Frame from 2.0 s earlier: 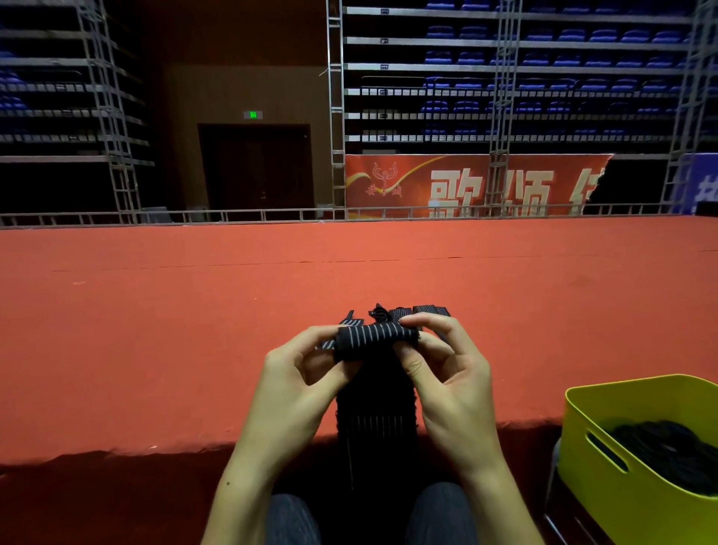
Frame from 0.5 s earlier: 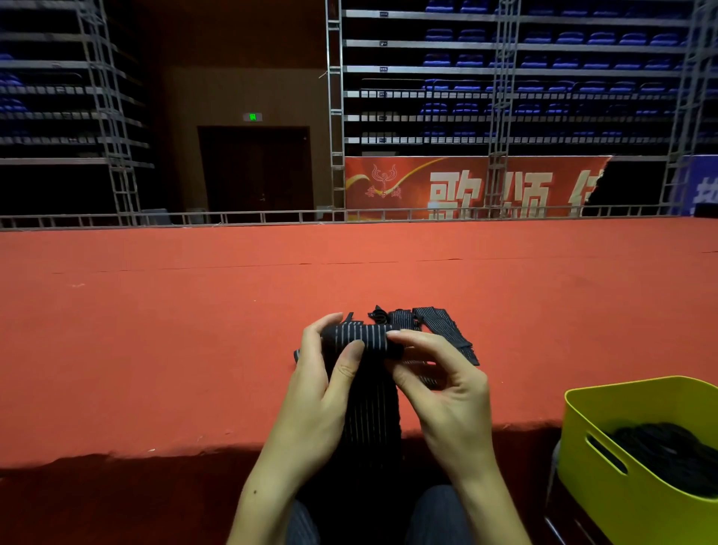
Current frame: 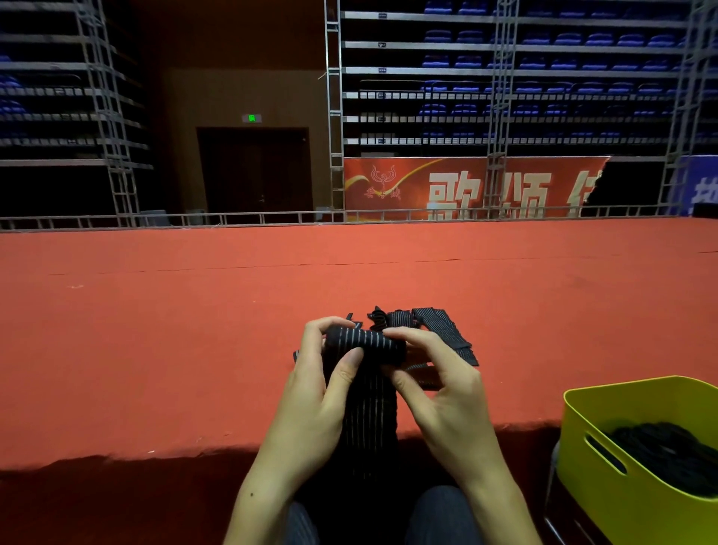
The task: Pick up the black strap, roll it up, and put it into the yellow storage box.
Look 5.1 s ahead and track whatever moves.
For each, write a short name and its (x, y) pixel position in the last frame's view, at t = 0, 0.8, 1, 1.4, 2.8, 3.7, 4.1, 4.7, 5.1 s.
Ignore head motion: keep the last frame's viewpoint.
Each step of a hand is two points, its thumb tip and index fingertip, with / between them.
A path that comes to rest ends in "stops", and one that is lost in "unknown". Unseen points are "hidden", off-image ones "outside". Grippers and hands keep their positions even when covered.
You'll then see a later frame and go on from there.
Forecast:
black pinstriped elastic strap: (366, 355) (372, 361) (374, 358) (370, 361) (377, 361) (482, 365) (622, 362) (677, 454) (659, 472)
left hand: (356, 348)/(350, 326) (359, 373)/(359, 337) (366, 370)/(353, 327) (359, 357)/(353, 333) (363, 389)/(360, 347) (471, 363)/(461, 342) (604, 364)/(598, 345) (636, 402)/(624, 374) (633, 404)/(625, 380)

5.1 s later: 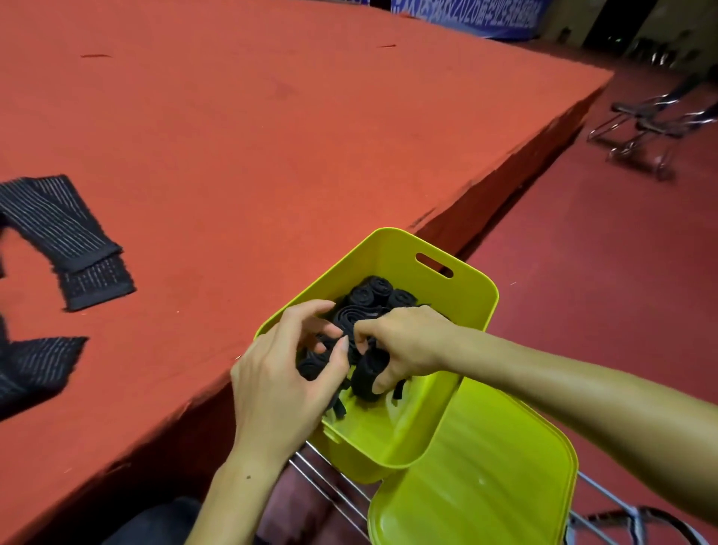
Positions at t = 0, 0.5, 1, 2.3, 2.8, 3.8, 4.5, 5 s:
black pinstriped elastic strap: (371, 373) (358, 377) (360, 386) hidden hidden hidden hidden hidden
left hand: (343, 343)/(331, 305) (339, 346)/(329, 310) (337, 348)/(330, 315) outside outside unknown
right hand: (371, 391)/(365, 345) (365, 400)/(355, 355) (369, 398)/(361, 369) (71, 445)/(53, 355) outside outside unknown

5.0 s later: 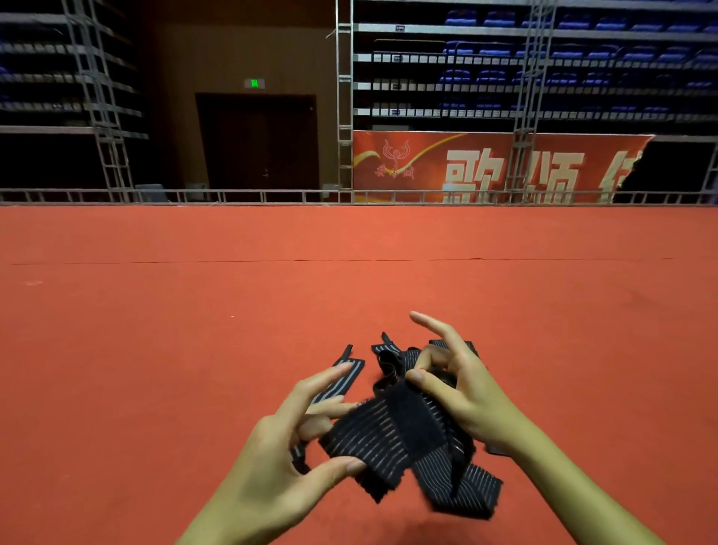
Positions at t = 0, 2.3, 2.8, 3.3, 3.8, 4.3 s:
black pinstriped strap with velcro patch: (395, 436) hidden hidden (367, 385) (397, 408) (391, 403)
black pinstriped elastic strap: (466, 491) (466, 491) (448, 458) (425, 415) (393, 412) (385, 405)
right hand: (410, 370)/(413, 312) (424, 408)/(430, 381) unknown

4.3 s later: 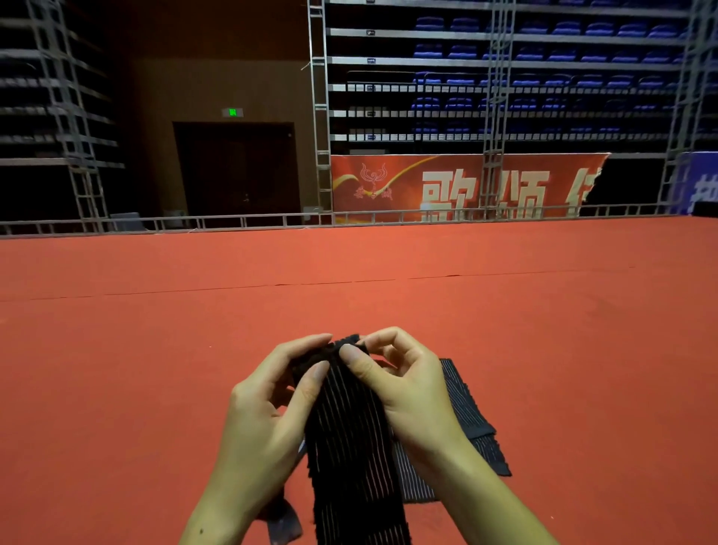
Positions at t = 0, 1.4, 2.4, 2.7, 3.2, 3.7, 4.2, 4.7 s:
black pinstriped strap with velcro patch: (350, 433) (313, 488) outside outside outside outside hidden hidden
black pinstriped elastic strap: (357, 433) (306, 504) outside outside hidden hidden hidden hidden
left hand: (322, 366)/(329, 341) (295, 403)/(304, 386) (239, 532)/(261, 506) outside outside outside unknown
right hand: (347, 352)/(360, 354) (345, 404)/(334, 388) (351, 501)/(334, 502) outside outside outside unknown

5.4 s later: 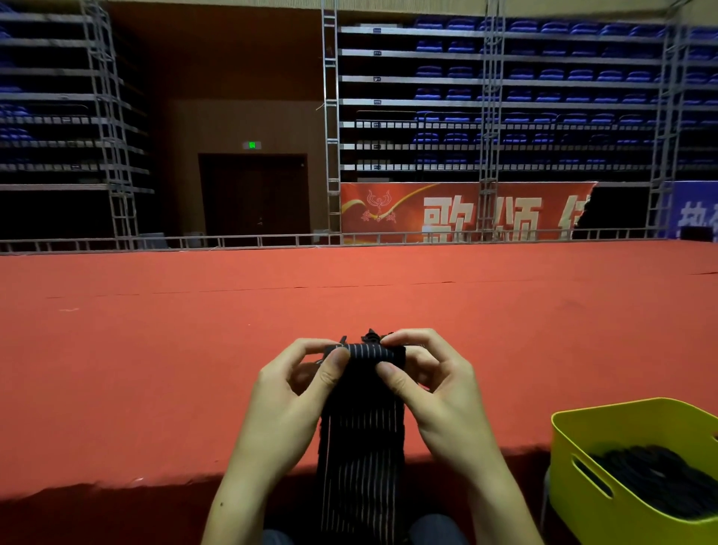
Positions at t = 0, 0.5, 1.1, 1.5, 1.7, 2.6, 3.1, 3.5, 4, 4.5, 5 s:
black pinstriped strap with velcro patch: (363, 384) (360, 378) (358, 372) (362, 369) (367, 369) (334, 337) (336, 325) (351, 337) (366, 359) (363, 361) (361, 364)
black pinstriped elastic strap: (363, 384) (360, 378) (358, 372) (362, 369) (367, 369) (334, 337) (336, 325) (351, 337) (366, 359) (363, 361) (361, 364)
left hand: (340, 352)/(345, 353) (340, 359)/(341, 339) (337, 364)/(346, 328) (342, 357)/(351, 321) (345, 354)/(350, 325) (315, 315)/(310, 292) (316, 301)/(310, 274) (334, 327)/(337, 298) (351, 366)/(354, 317) (357, 352)/(358, 322) (361, 369)/(358, 329)
right hand: (383, 369)/(386, 348) (382, 371)/(385, 338) (383, 356)/(397, 315) (377, 359)/(384, 322) (381, 366)/(386, 338) (350, 409)/(388, 334) (356, 400)/(387, 325) (376, 365)/(409, 301) (388, 357)/(391, 329) (379, 374)/(388, 331) (381, 373)/(394, 325)

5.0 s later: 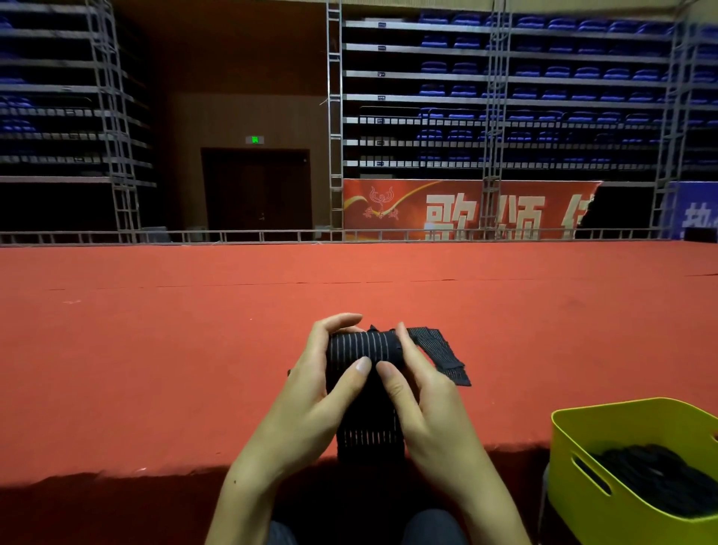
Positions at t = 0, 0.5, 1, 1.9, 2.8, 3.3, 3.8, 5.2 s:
black pinstriped strap with velcro patch: (365, 357) (361, 362) (355, 357) (362, 362) (362, 361) (408, 363) (556, 374) (620, 501)
black pinstriped elastic strap: (365, 357) (361, 362) (355, 357) (362, 362) (362, 361) (408, 363) (556, 374) (620, 501)
left hand: (365, 363)/(362, 322) (352, 356)/(347, 322) (346, 349)/(350, 340) (350, 358)/(343, 328) (353, 364)/(349, 338) (398, 372)/(392, 347) (547, 380)/(537, 361) (591, 433)/(581, 403)
right hand: (384, 367)/(398, 320) (385, 371)/(385, 338) (375, 371)/(394, 318) (383, 381)/(386, 338) (378, 382)/(388, 337) (414, 379)/(428, 347) (565, 392)/(574, 361) (616, 513)/(619, 486)

